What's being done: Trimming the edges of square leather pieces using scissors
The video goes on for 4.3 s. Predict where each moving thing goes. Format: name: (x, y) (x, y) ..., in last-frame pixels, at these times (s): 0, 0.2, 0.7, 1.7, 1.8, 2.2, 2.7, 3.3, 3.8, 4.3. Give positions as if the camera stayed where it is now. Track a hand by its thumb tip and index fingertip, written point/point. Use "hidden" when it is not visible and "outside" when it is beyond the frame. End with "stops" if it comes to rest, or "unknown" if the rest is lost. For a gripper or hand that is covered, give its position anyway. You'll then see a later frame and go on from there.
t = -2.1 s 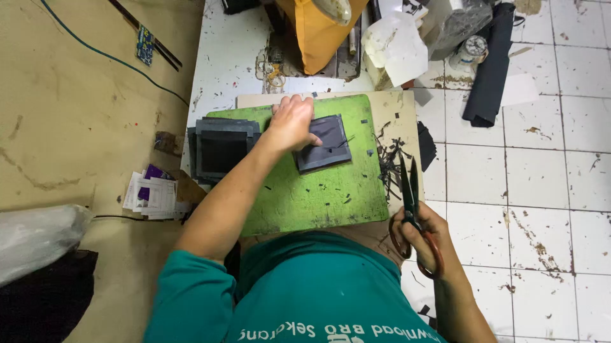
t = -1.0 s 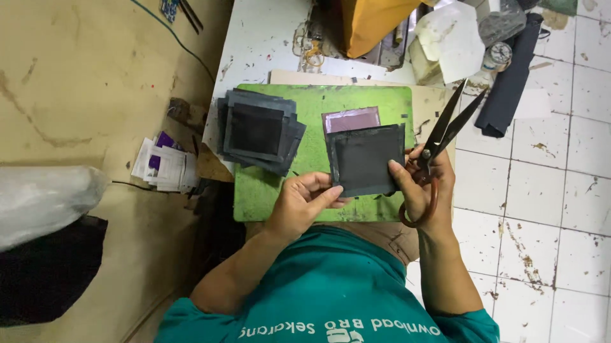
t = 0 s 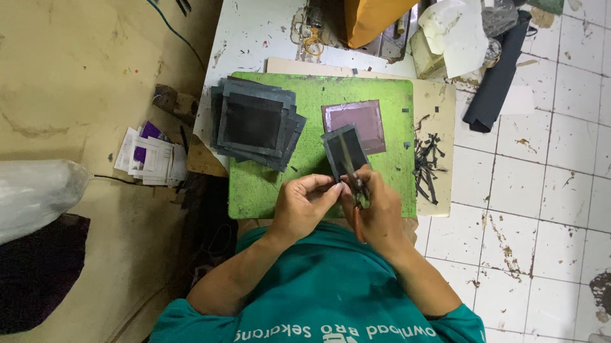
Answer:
large scissors with brown handles: (357, 191) (362, 192) (370, 184) (363, 224) (362, 225) (380, 216) (368, 218) (383, 211) (427, 173) (484, 173)
black leather square with grey border: (345, 152) (345, 154) (344, 142) (365, 141) (367, 142) (383, 146) (356, 168) (367, 149) (380, 165) (427, 165)
left hand: (342, 188)/(342, 184) (338, 185)/(340, 189) (326, 168)/(331, 171) (341, 175)/(348, 180) (342, 175)/(350, 179) (343, 172)/(350, 167) (341, 164)/(353, 135) (355, 160)/(347, 144) (361, 171)/(361, 169) (393, 179)/(392, 160)
right hand: (346, 185)/(353, 181) (346, 185)/(351, 180) (342, 192)/(355, 189) (375, 222)/(345, 236) (368, 224)/(346, 238) (395, 219)/(363, 228) (381, 219)/(354, 233) (385, 218)/(360, 219) (383, 176)/(404, 165) (435, 169)/(456, 160)

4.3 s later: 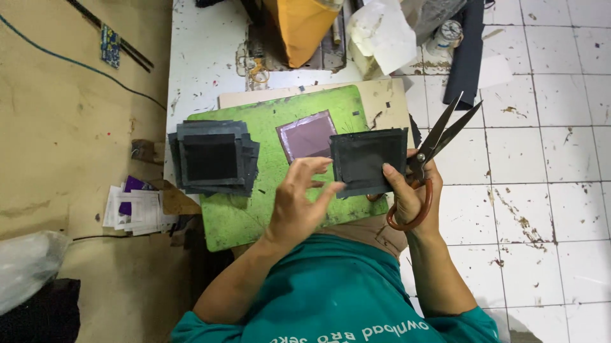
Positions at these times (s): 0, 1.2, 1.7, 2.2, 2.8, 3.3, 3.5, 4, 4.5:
large scissors with brown handles: (420, 159) (418, 173) (419, 160) (451, 165) (427, 176) (394, 157) (388, 156) (374, 155) (332, 181)
black leather square with grey border: (368, 163) (367, 187) (367, 179) (399, 185) (380, 204) (346, 184) (344, 188) (328, 174) (318, 167)
left hand: (339, 183)/(332, 166) (278, 151)/(275, 154) (329, 181)/(327, 159) (340, 177)/(338, 182) (384, 169)/(386, 161) (304, 179)/(307, 169) (308, 187)/(309, 177) (306, 186)/(306, 177) (312, 192)/(315, 180)
right hand: (374, 166)/(394, 152) (389, 184)/(397, 167) (387, 174)/(398, 160) (421, 177)/(432, 163) (398, 193)/(405, 174) (368, 174)/(379, 162) (362, 175)/(374, 161) (350, 155)/(366, 146) (308, 182)/(319, 175)

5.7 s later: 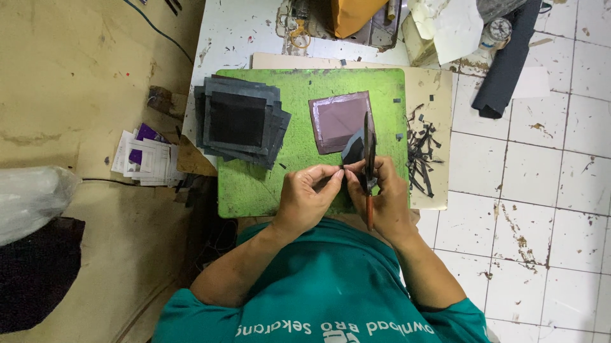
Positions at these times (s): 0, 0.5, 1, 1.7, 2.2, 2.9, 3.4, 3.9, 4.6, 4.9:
large scissors with brown handles: (369, 176) (367, 177) (374, 172) (368, 178) (404, 177) (385, 227) (372, 233) stops
black leather square with grey border: (354, 152) (353, 153) (353, 157) (355, 157) (350, 150) (365, 153) stops
left hand: (340, 174)/(344, 172) (338, 175)/(344, 172) (339, 174)/(342, 176) (345, 178)/(350, 176) (318, 160)/(328, 160) (329, 174)/(329, 165) (344, 177)/(337, 160) (342, 175)/(340, 163) stops
right hand: (351, 173)/(359, 169) (351, 174)/(357, 169) (352, 170)/(362, 163) (356, 173)/(361, 170) (364, 175)/(378, 166) (390, 228)/(367, 230) (394, 229)/(360, 247) (400, 221)/(362, 243) (398, 223)/(360, 243) (397, 223)/(357, 240)

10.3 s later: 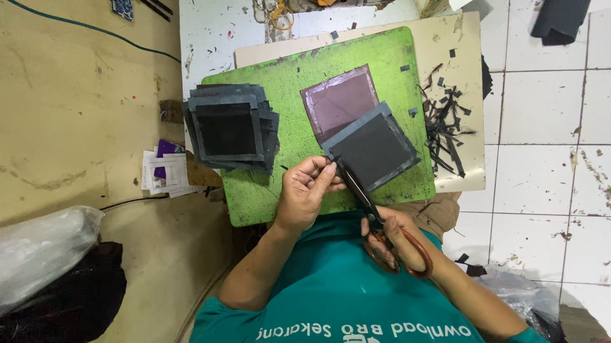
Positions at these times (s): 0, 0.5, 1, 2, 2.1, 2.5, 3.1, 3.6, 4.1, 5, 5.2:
large scissors with brown handles: (374, 218) (375, 217) (373, 217) (372, 218) (372, 219) (371, 218) (369, 219) (369, 219) (367, 218) (389, 218) (384, 221)
black leather square with grey border: (370, 149) (370, 147) (372, 151) (371, 157) (371, 157) (375, 158) (373, 162) (375, 161) (373, 165) (370, 157) (371, 156)
right hand: (389, 214)/(354, 232) (379, 217)/(366, 236) (389, 222)/(361, 234) (396, 213)/(361, 233) (395, 214)/(361, 234) (397, 213)/(359, 233) (400, 211)/(355, 230) (395, 214)/(355, 230) (382, 213)/(356, 235) (420, 210)/(376, 234) (413, 212)/(372, 236)

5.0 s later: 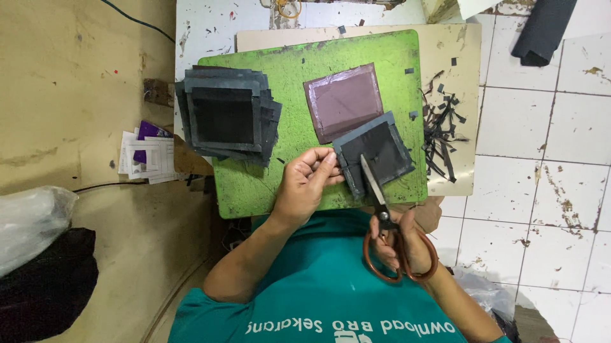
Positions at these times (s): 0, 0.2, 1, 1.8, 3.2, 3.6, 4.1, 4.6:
large scissors with brown handles: (385, 216) (380, 219) (381, 217) (363, 212) (418, 188) (417, 177) (411, 183) (388, 195)
black leather square with grey border: (373, 154) (373, 154) (370, 154) (373, 157) (370, 158) (385, 182) (386, 180) (376, 172)
left hand: (330, 158)/(339, 155) (337, 158)/(339, 152) (335, 161)/(338, 150) (329, 157)/(337, 158) (328, 158)/(339, 153) (348, 193)/(362, 181) (357, 190)/(361, 175) (345, 171)/(348, 163)
right hand: (416, 210)/(370, 231) (410, 212)/(366, 234) (410, 213)/(363, 226) (400, 205)/(348, 225) (425, 187)/(395, 197) (411, 188)/(390, 184) (386, 185)/(388, 190) (373, 206)/(365, 203)

